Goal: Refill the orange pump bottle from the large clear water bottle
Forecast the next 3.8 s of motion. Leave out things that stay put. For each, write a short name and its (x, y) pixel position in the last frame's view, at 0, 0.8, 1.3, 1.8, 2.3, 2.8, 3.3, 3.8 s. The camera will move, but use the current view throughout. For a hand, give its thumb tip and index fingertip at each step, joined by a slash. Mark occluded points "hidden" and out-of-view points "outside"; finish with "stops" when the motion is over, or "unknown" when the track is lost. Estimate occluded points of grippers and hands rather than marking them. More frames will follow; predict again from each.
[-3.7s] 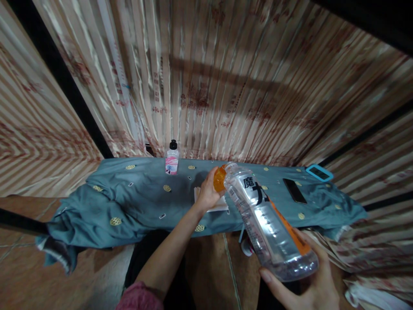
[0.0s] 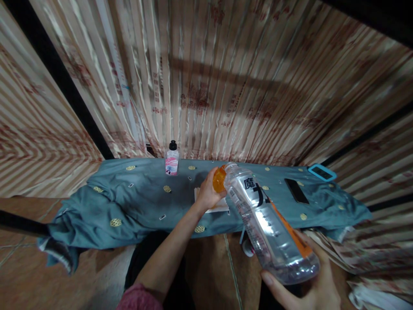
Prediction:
large clear water bottle: hidden (269, 227) (266, 227) (261, 224) (262, 217) (249, 209) (210, 201) (181, 192)
left hand: (227, 192)/(218, 168) (216, 183)/(218, 168) (217, 184)/(219, 168) (217, 183)/(217, 168) (221, 184)/(216, 168) (205, 184)/(199, 164) (211, 215)/(209, 200) (187, 200)/(178, 193)

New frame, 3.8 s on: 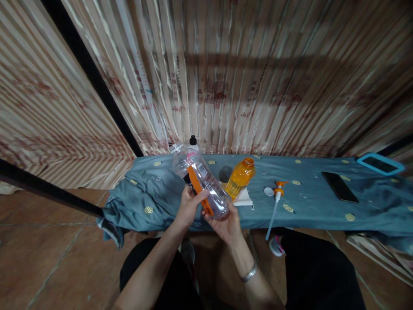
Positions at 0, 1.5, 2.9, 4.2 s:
large clear water bottle: (203, 183) (191, 176) stops
orange pump head with tube: (278, 192) (278, 192) (283, 191) (352, 129)
left hand: (209, 190)/(200, 184) (198, 188)/(186, 177) (246, 189)/(230, 166) (245, 186)/(233, 167)
right hand: (224, 198)/(212, 197) (254, 240)/(246, 235) (277, 189)/(278, 188) (332, 131)/(322, 135)

